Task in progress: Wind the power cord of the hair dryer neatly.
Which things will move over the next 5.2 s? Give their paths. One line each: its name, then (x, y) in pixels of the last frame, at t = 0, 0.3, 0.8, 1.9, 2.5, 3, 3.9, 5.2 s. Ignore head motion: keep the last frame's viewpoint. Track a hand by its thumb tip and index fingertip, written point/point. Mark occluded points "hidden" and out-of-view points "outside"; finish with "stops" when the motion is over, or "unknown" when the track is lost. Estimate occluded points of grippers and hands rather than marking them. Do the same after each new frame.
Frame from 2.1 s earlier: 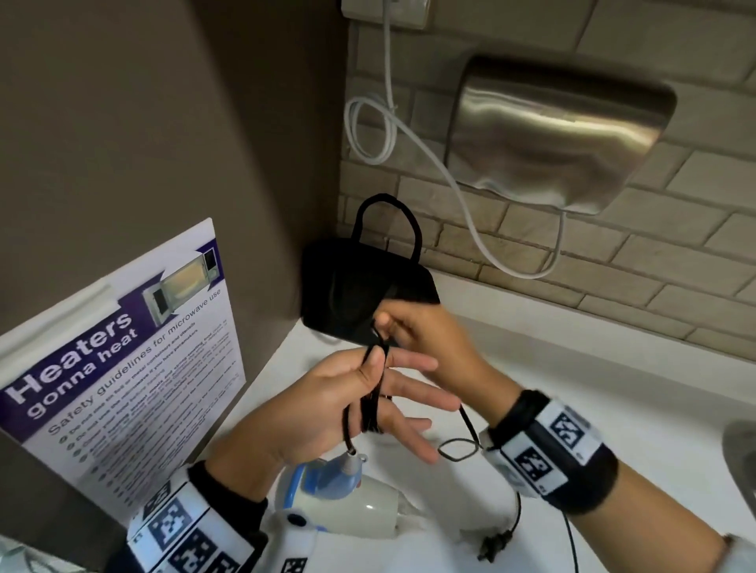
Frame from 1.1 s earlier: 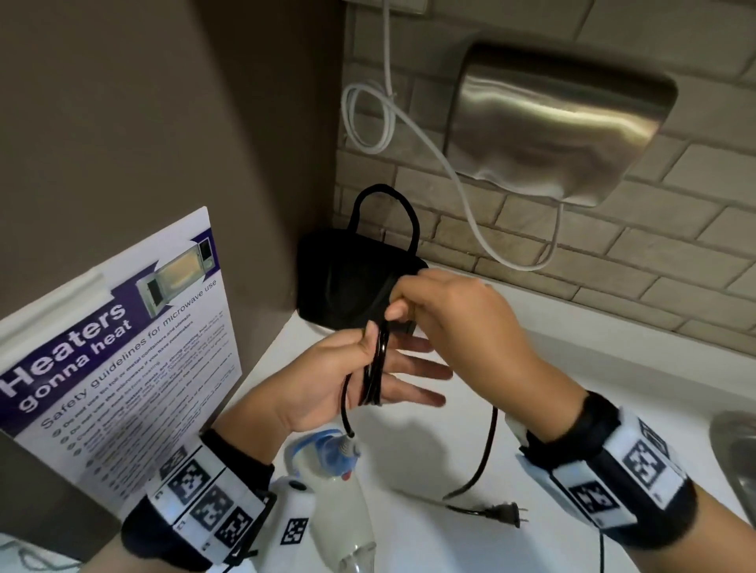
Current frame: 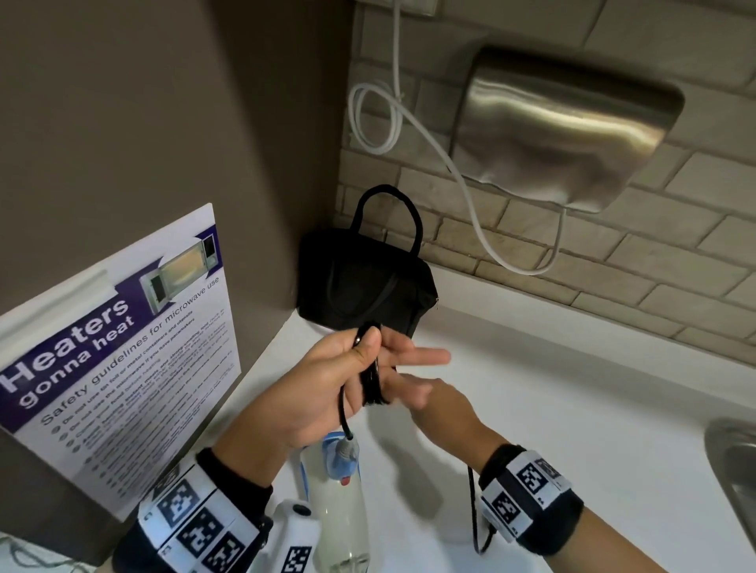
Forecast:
white and blue hair dryer: (339, 499) (329, 474) (342, 472) (335, 486) (342, 498) (349, 499) (349, 481) (353, 484)
black power cord with plug: (371, 372) (340, 347) (381, 369) (346, 339) (382, 365) (390, 380) (394, 340) (392, 379)
left hand: (381, 333)/(414, 355) (334, 304)/(368, 297) (391, 341)/(419, 353) (339, 293)/(354, 311) (398, 324)/(414, 358) (386, 329)/(371, 366) (386, 347)/(395, 352) (369, 351)/(366, 388)
right hand: (398, 394)/(389, 393) (371, 452)/(387, 460) (433, 368)/(427, 370) (406, 441)/(387, 443) (450, 336)/(426, 347) (388, 326)/(386, 371) (418, 310)/(417, 341) (459, 358)/(446, 377)

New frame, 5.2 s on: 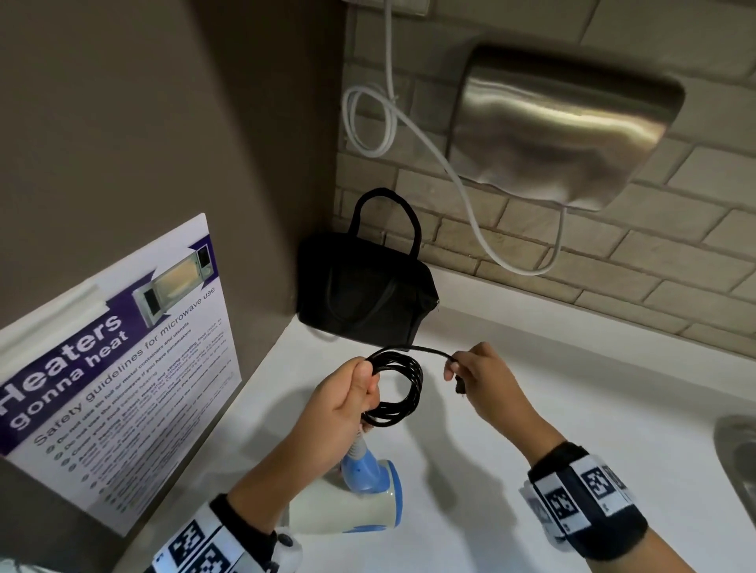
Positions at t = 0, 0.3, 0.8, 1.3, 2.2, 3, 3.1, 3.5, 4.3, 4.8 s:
white and blue hair dryer: (354, 496) (356, 496) (355, 497) (357, 498) (347, 516) (349, 522) (348, 522) (352, 524) (352, 532) (357, 530)
black power cord with plug: (393, 385) (392, 376) (396, 379) (390, 371) (365, 367) (381, 369) (382, 369) (390, 373) (406, 372) (406, 375)
left hand: (368, 359)/(366, 396) (365, 353)/(366, 390) (371, 365)/(379, 386) (367, 349)/(372, 383) (342, 340)/(353, 372) (352, 350)/(373, 361) (352, 349)/(382, 359) (357, 345)/(384, 369) (379, 352)/(393, 394) (378, 356)/(394, 376)
right hand: (461, 362)/(448, 381) (425, 349)/(407, 354) (392, 379)/(382, 361) (388, 398)/(394, 337) (467, 490)/(424, 477) (490, 409)/(477, 412) (488, 396)/(475, 400) (445, 376)/(426, 375) (435, 344)/(422, 365) (420, 363)/(400, 370)

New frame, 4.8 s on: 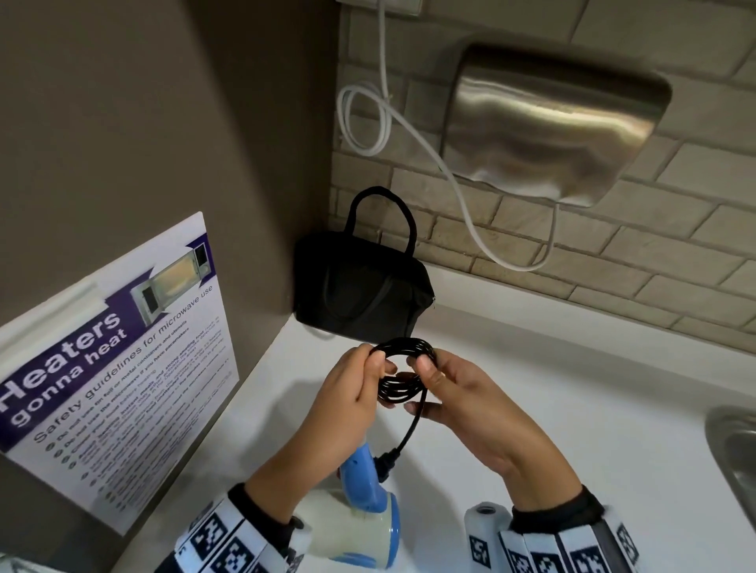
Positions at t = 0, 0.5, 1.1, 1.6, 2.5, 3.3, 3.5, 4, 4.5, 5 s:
black power cord with plug: (403, 370) (384, 361) (401, 366) (406, 368) (369, 354) (396, 368) (393, 358) (390, 363) (392, 365) (377, 356)
left hand: (375, 352)/(392, 371) (358, 341)/(376, 366) (368, 348)/(385, 363) (376, 349)/(389, 358) (346, 334)/(370, 354) (391, 346)/(408, 353) (401, 353)/(408, 374) (378, 344)/(384, 377) (385, 338)/(411, 347) (368, 324)/(396, 334)
right hand: (416, 357)/(397, 365) (449, 401)/(439, 416) (420, 360)/(408, 351) (400, 384)/(397, 369) (391, 423)/(369, 396) (391, 413)/(382, 401) (400, 376)/(387, 385) (397, 384)/(392, 388) (402, 375)/(384, 393) (397, 410)/(380, 434)

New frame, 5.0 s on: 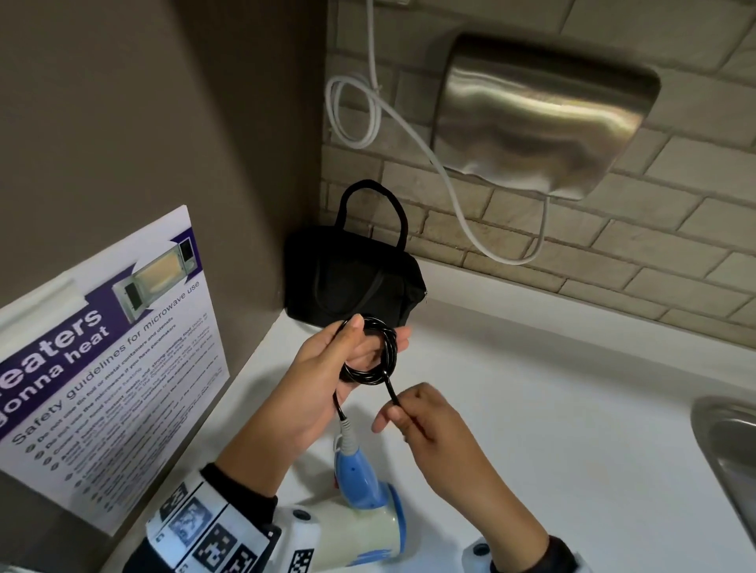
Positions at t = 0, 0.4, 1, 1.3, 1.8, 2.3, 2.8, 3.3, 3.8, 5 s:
white and blue hair dryer: (354, 522) (355, 528) (362, 529) (362, 530) (362, 530) (366, 526) (363, 514) (361, 479) (368, 454) (347, 469)
black power cord with plug: (369, 351) (379, 365) (383, 365) (385, 365) (387, 363) (400, 372) (393, 371) (356, 346) (364, 326) (380, 346)
left hand: (359, 318)/(387, 329) (370, 335)/(398, 345) (368, 332)/(381, 335) (366, 335)/(384, 341) (364, 339)/(378, 347) (380, 349)/(396, 347) (384, 345)/(403, 353) (373, 327)/(389, 326) (370, 308)/(378, 294) (379, 322)/(404, 320)
right hand: (389, 405)/(372, 429) (408, 397)/(378, 390) (401, 394)/(380, 373) (400, 395)/(382, 377) (400, 395)/(384, 375) (413, 396)/(399, 338) (409, 378)/(397, 353) (390, 366)/(375, 347) (400, 380)/(383, 365) (384, 315)/(387, 312)

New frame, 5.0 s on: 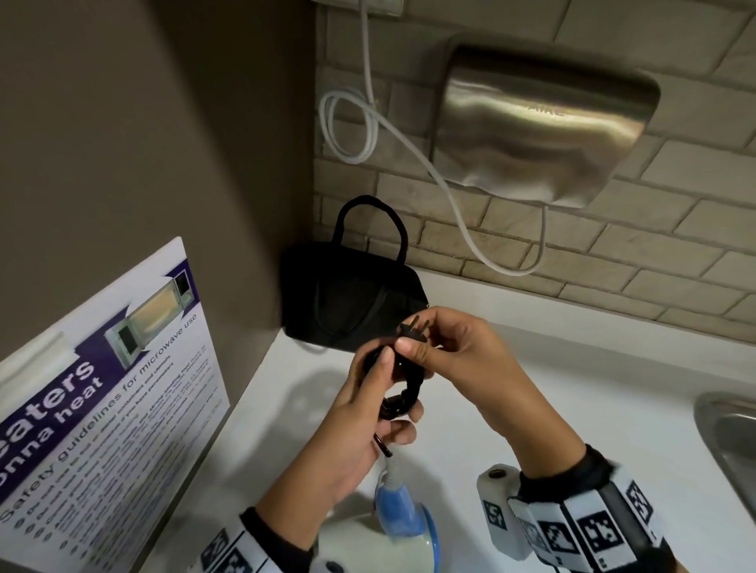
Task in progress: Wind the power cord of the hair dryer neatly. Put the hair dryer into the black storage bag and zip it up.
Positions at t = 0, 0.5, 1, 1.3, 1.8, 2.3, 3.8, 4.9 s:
white and blue hair dryer: (385, 539) (391, 561) (407, 571) (400, 545) (442, 570) (447, 562) outside outside
black power cord with plug: (398, 380) (420, 412) (440, 423) (458, 392) (456, 423) (452, 438) (438, 454) (438, 454)
black storage bag with handles: (352, 295) (352, 295) (352, 295) (352, 295) (352, 295) (352, 295) (337, 345) (323, 449)
left hand: (393, 351)/(416, 345) (396, 346)/(445, 375) (392, 362)/(433, 402) (407, 496)/(406, 455) (440, 480)/(431, 467) (429, 480)/(425, 478) (310, 431)/(317, 411) (286, 411)/(290, 405)
right hand: (396, 342)/(399, 339) (411, 354)/(396, 345) (408, 372)/(408, 367) (445, 352)/(442, 355) (455, 406)/(461, 404) (454, 433)/(458, 427) (379, 326)/(366, 318) (391, 361)/(382, 379)

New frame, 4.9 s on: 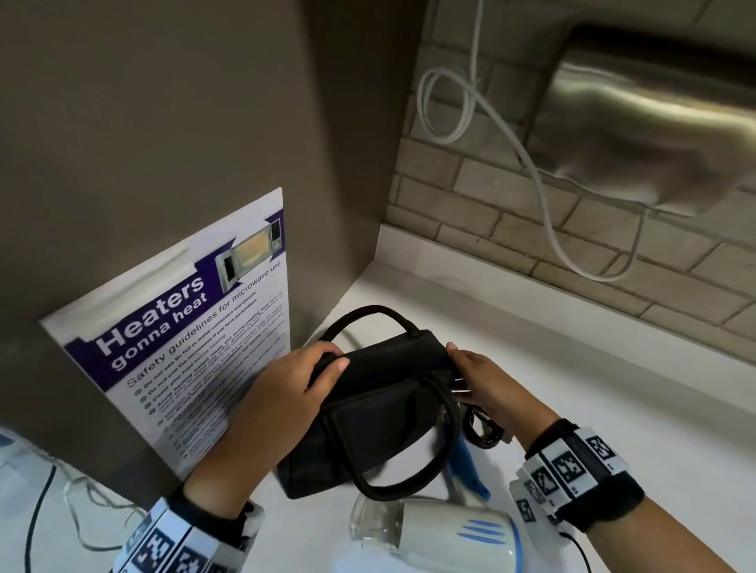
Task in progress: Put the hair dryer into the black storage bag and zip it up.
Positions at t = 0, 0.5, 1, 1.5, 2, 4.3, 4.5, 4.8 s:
white and blue hair dryer: (451, 528) (451, 528) (451, 528) (451, 528) (451, 528) (496, 571) (488, 565) (486, 475)
black power cord with plug: (481, 423) (481, 423) (481, 423) (481, 423) (481, 423) (516, 433) (526, 433) (543, 397)
black storage bag with handles: (369, 408) (379, 414) (355, 408) (336, 393) (339, 368) (389, 408) stops
left hand: (344, 362)/(347, 358) (358, 367)/(351, 372) (328, 356)/(331, 372) (294, 334)/(308, 335) (296, 331)/(316, 324) unknown
right hand: (445, 343)/(432, 360) (455, 344)/(447, 343) (397, 350)/(380, 331) (330, 357)/(337, 357) (306, 472)/(297, 477) (543, 506)/(484, 471) (530, 474)/(512, 485) (543, 465)/(536, 435)

